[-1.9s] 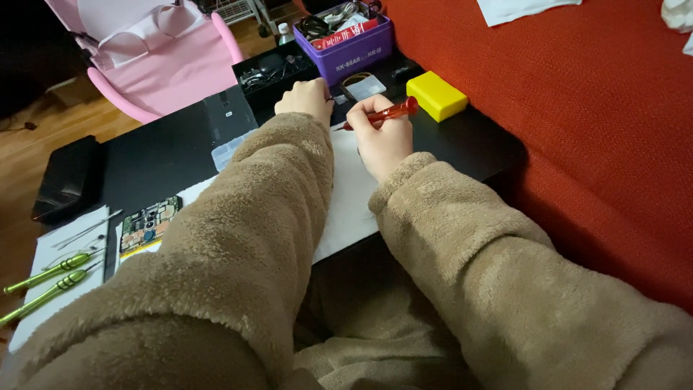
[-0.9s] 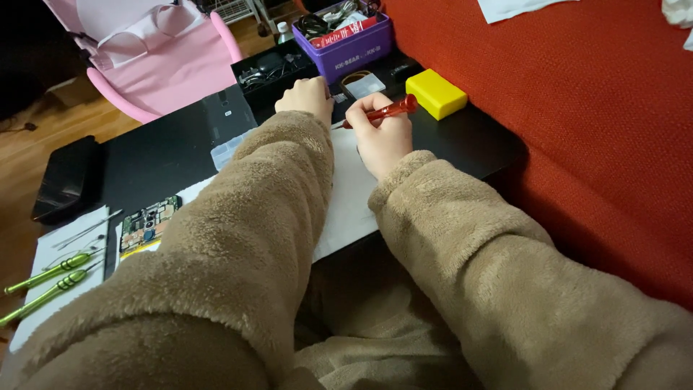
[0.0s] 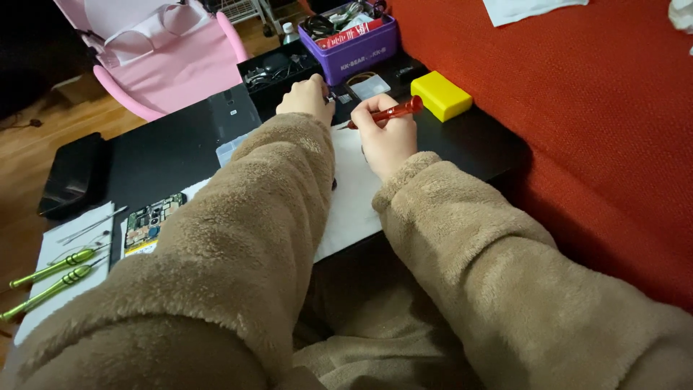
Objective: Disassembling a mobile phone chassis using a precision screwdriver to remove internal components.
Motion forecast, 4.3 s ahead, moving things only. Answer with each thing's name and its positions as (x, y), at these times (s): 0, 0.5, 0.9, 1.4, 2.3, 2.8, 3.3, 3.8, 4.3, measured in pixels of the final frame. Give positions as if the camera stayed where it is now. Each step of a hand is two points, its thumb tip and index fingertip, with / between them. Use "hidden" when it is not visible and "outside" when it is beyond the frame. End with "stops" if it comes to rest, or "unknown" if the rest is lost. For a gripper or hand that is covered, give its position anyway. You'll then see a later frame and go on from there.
red precision screwdriver: (387, 114) (387, 115) (386, 115) (387, 114) (383, 90) (374, 98) (362, 102) (376, 89) (377, 99)
left hand: (330, 106)/(324, 99) (332, 106)/(330, 105) (333, 104)/(333, 102) (330, 106)/(333, 105) (333, 118)/(340, 108) (335, 119)/(343, 111) (335, 115)/(340, 111) (341, 115)/(338, 114) (335, 112)/(342, 109)
right hand: (355, 112)/(355, 113) (357, 114)/(355, 114) (355, 113)/(354, 113) (356, 111)/(355, 114) (372, 106)/(365, 95) (371, 109)/(358, 100) (362, 110)/(351, 102) (387, 93)/(365, 89) (369, 106)/(363, 97)

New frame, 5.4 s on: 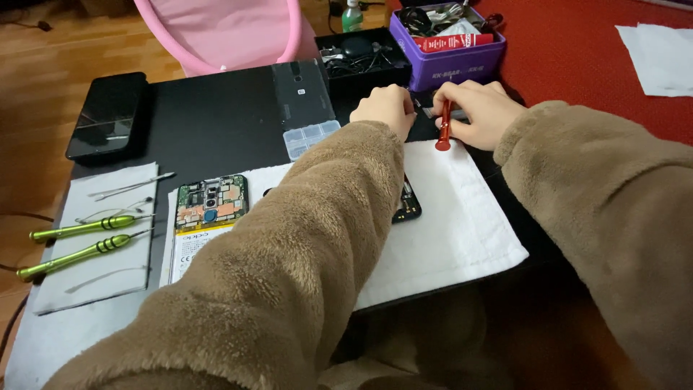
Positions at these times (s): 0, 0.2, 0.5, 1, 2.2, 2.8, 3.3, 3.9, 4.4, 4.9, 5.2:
red precision screwdriver: (446, 120) (453, 119) (457, 126) (455, 128) (447, 123) (469, 126) (459, 134) (462, 135) (439, 133) stops
right hand: (436, 126)/(440, 114) (441, 119)/(444, 108) (445, 127)/(444, 118) (445, 129)/(444, 117) (439, 124)/(439, 113) (459, 125)/(462, 115) (450, 129)/(451, 120) (455, 130)/(456, 121) (425, 133)/(429, 121) (428, 127)/(433, 118) (429, 128)/(433, 118)

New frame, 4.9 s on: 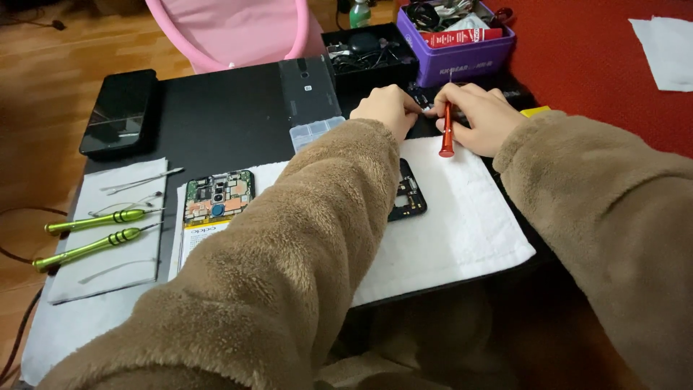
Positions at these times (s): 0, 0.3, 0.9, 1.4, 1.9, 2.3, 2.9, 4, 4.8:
red precision screwdriver: (448, 126) (448, 125) (447, 124) (447, 124) (446, 125) (446, 124) (446, 127) (472, 129) (472, 131)
right hand: (436, 123)/(441, 114) (438, 123)/(442, 114) (438, 124)/(442, 113) (438, 123)/(441, 114) (439, 126)/(442, 114) (437, 124)/(440, 113) (437, 126)/(440, 115) (463, 131)/(465, 121) (465, 130)/(466, 121)

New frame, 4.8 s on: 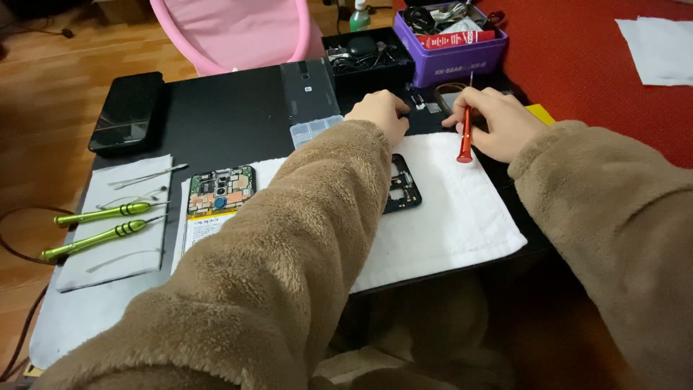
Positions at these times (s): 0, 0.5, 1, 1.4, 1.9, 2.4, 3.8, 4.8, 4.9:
red precision screwdriver: (467, 130) (472, 121) (464, 122) (465, 123) (467, 121) (466, 117) (451, 115) (443, 108) (442, 108)
left hand: (401, 121)/(405, 110) (401, 122)/(405, 110) (416, 124)/(427, 117) (419, 126)/(432, 118) (418, 127)/(437, 121) (420, 130)/(435, 122) (420, 128)/(433, 119) (420, 127)/(438, 123) (420, 128)/(439, 126)
right hand: (460, 129)/(461, 120) (461, 122)/(465, 114) (453, 124)/(454, 112) (457, 124)/(459, 112) (459, 123)/(460, 111) (455, 117)/(455, 109) (444, 116)/(446, 106) (447, 104)/(443, 101) (448, 106)/(443, 103)

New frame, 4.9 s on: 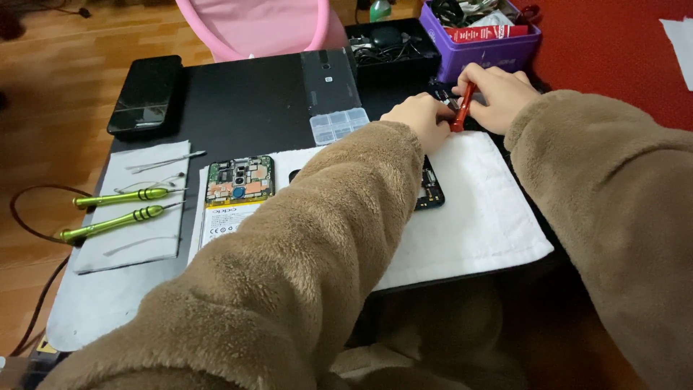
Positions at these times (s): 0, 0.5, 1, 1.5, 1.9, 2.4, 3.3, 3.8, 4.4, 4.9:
red precision screwdriver: (466, 104) (465, 105) (498, 76) (478, 81) (487, 109) (480, 117) (470, 121) (472, 126) (473, 138) (473, 123)
left hand: (442, 124)/(461, 122) (444, 124)/(461, 120) (424, 116)/(442, 110) (393, 158)/(397, 139) (401, 178)/(395, 150) (396, 185)/(390, 160) stops
right hand: (472, 103)/(467, 99) (471, 100)/(466, 99) (478, 71)/(477, 79) (445, 83)/(446, 123) (452, 115)/(445, 139) (447, 123)/(443, 149) (445, 135)/(446, 146) (441, 135)/(443, 147) (445, 161)/(439, 176) (430, 151)/(442, 153)

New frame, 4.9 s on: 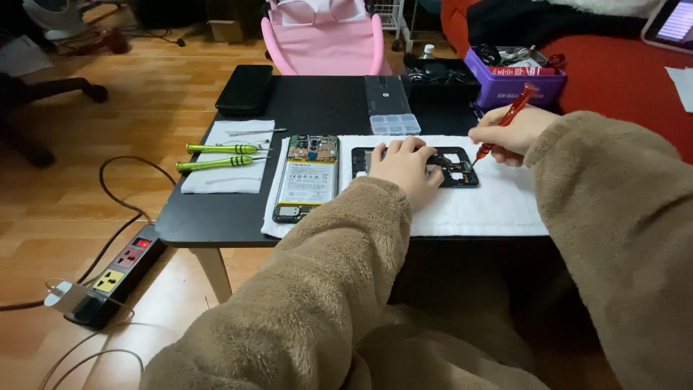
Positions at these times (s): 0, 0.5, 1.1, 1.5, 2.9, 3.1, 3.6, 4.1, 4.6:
red precision screwdriver: (505, 121) (505, 122) (504, 124) (504, 123) (515, 128) (527, 129) (545, 147) stops
left hand: (438, 168)/(434, 153) (438, 168)/(433, 154) (438, 169)/(433, 156) (437, 169)/(433, 155) (462, 172)/(469, 170) (462, 171)/(467, 170) (469, 173)/(470, 170) (453, 161)/(457, 156) (391, 129)/(395, 119)
right hand: (468, 142)/(477, 147) (485, 157)/(479, 154) (470, 145)/(493, 157) (487, 161)/(476, 151) (494, 165)/(484, 158) (496, 153)/(496, 148) (499, 160)/(493, 154) stops

